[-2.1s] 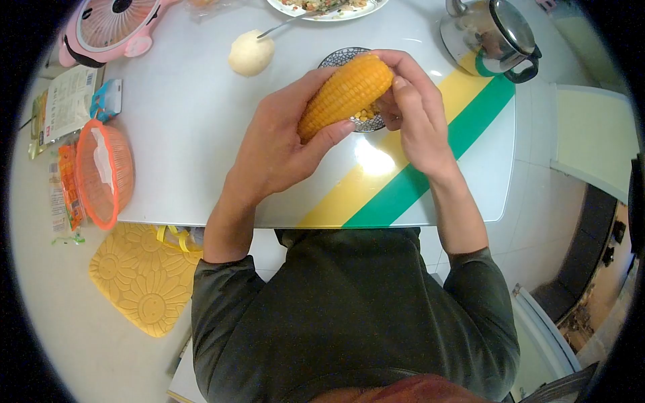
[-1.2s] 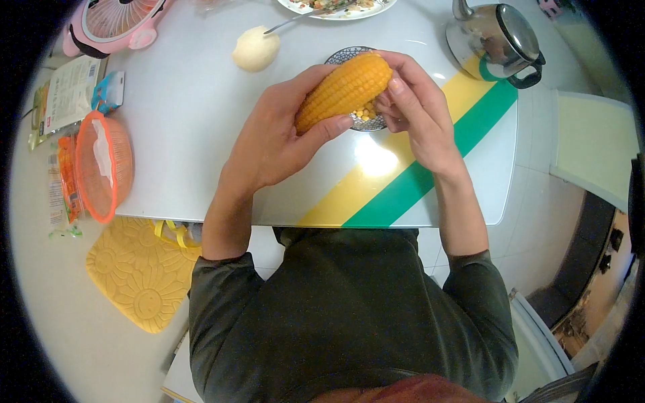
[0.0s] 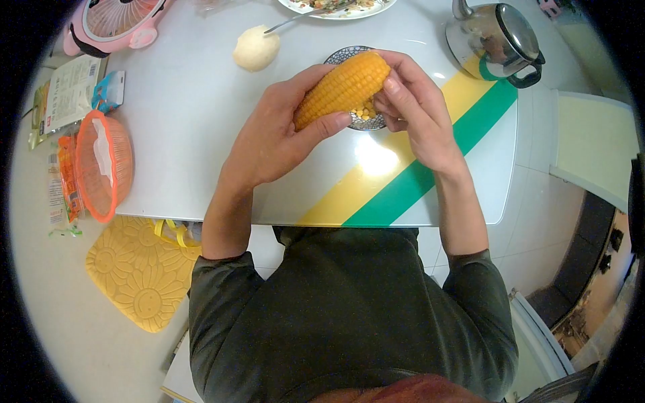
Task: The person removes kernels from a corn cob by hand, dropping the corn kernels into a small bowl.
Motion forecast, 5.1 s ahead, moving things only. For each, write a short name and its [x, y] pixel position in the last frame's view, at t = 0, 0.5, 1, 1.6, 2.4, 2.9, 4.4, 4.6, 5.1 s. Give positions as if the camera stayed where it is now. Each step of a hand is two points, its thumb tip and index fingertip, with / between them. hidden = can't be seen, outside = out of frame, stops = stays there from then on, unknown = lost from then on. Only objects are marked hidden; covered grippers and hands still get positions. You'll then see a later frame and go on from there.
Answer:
yellow corn cob: [344, 91] [345, 90] [346, 91] [356, 96] stops
right hand: [389, 75]/[365, 56] [389, 79]/[366, 57] [391, 91]/[367, 65] [395, 85]/[376, 70] [400, 92]/[375, 64] [394, 86]/[375, 69] [392, 94]/[374, 70] stops

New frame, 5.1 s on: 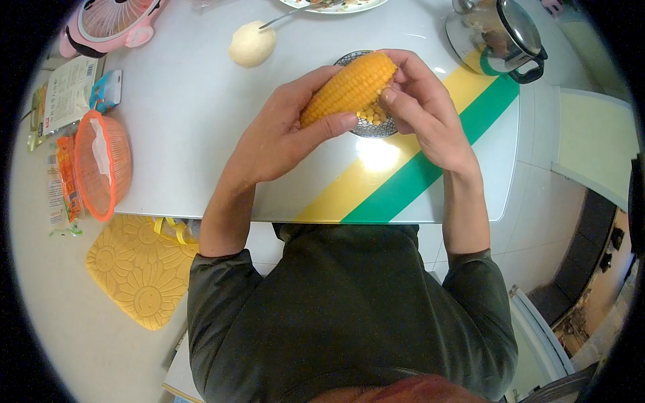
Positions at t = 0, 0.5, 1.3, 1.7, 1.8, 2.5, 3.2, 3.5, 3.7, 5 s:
right hand: [388, 88]/[371, 66] [384, 89]/[370, 62] [375, 94]/[370, 61] [380, 93]/[371, 63] [384, 91]/[373, 63] [369, 101]/[371, 61] [371, 100]/[370, 60] [369, 98]/[372, 59] [372, 93]/[371, 59] [377, 92]/[371, 57]

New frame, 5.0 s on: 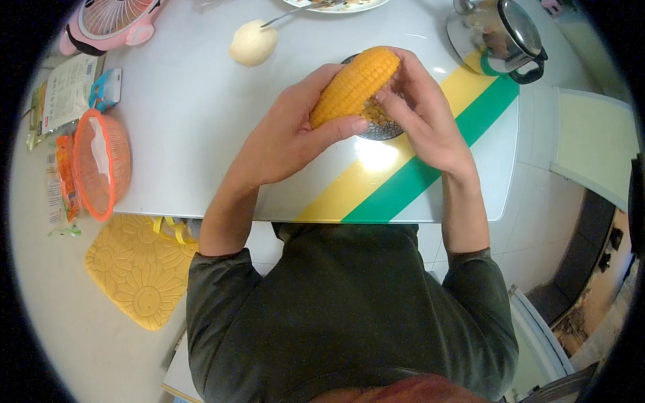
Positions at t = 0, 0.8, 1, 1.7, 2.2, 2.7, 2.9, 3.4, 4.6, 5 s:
yellow corn cob: [355, 87] [353, 87] [351, 87] [312, 74] [324, 86] [346, 87] [366, 50] [352, 57] [347, 71] [354, 74]
left hand: [365, 126]/[359, 85] [362, 137]/[360, 77] [360, 141]/[356, 73] [323, 101]/[326, 61] [319, 106]/[339, 71] [338, 83]/[360, 46] [336, 50]/[354, 25] [340, 59]/[340, 35] [353, 86]/[341, 43] [358, 90]/[344, 45]
right hand: [378, 91]/[373, 56] [364, 101]/[368, 60] [372, 95]/[369, 55] [384, 93]/[377, 65] [390, 95]/[391, 73] [379, 102]/[380, 53] [391, 87]/[404, 40] [390, 92]/[399, 56] [386, 91]/[399, 85] [387, 92]/[394, 81]

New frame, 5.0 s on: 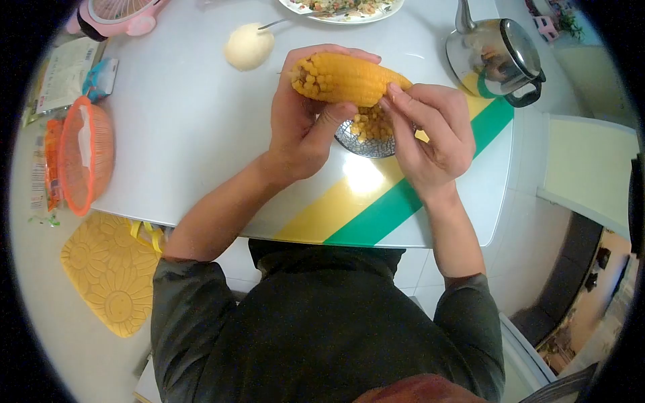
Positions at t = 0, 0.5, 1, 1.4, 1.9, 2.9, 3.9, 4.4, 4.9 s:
yellow corn cob: [352, 82] [346, 82] [346, 84] [347, 85] [349, 86] [353, 91] [348, 87] [367, 103] [365, 105]
left hand: [355, 98]/[344, 50] [356, 101]/[341, 51] [355, 104]/[341, 54] [358, 106]/[342, 56] [363, 107]/[343, 56] [363, 112]/[347, 62] [355, 107]/[334, 56] [374, 128]/[357, 82] [372, 129]/[354, 86]
right hand: [385, 106]/[394, 92] [382, 103]/[395, 89] [379, 103]/[395, 90] [380, 106]/[393, 89] [381, 105]/[398, 93] [382, 110]/[398, 99] [419, 102]/[414, 106] [402, 96]/[387, 108] [401, 100]/[388, 118]

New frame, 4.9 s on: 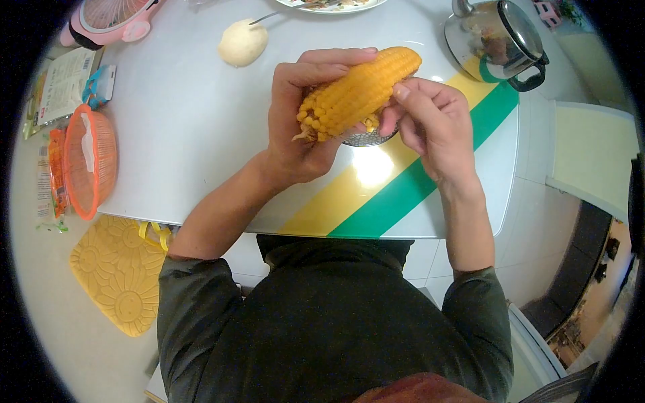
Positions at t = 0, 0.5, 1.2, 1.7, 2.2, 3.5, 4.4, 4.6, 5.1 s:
yellow corn cob: [358, 92] [353, 87] [347, 82] [333, 59] [340, 62] [342, 68] stops
left hand: [366, 117]/[342, 73] [363, 116]/[334, 62] [357, 109]/[325, 58] [329, 76]/[305, 33] [343, 76]/[323, 27] [339, 86]/[327, 40] [337, 82]/[329, 41] [339, 82]/[330, 39] [341, 87]/[330, 42]
right hand: [396, 86]/[383, 104] [404, 89]/[386, 101] [378, 98]/[377, 96] [402, 86]/[424, 57] [371, 99]/[383, 45] [380, 86]/[371, 64] [377, 92]/[371, 63] [374, 91]/[370, 65] [376, 85]/[370, 62]

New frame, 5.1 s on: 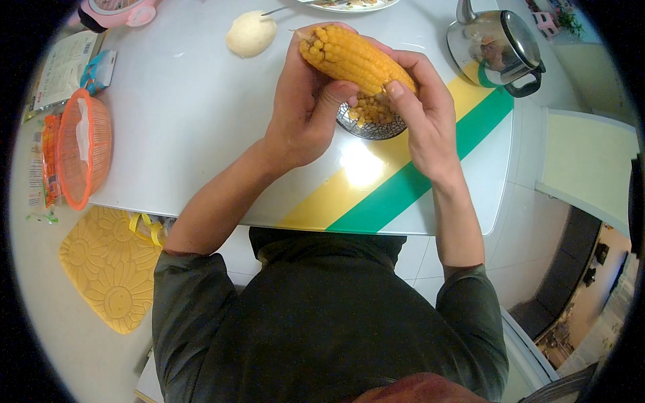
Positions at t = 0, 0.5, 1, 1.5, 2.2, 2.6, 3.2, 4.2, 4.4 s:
right hand: [387, 81]/[381, 60] [382, 79]/[379, 62] [388, 83]/[380, 59] [390, 87]/[386, 59] [387, 80]/[382, 56] [386, 85]/[383, 59] [396, 91]/[382, 58] [390, 82]/[382, 54] [395, 89]/[381, 55]

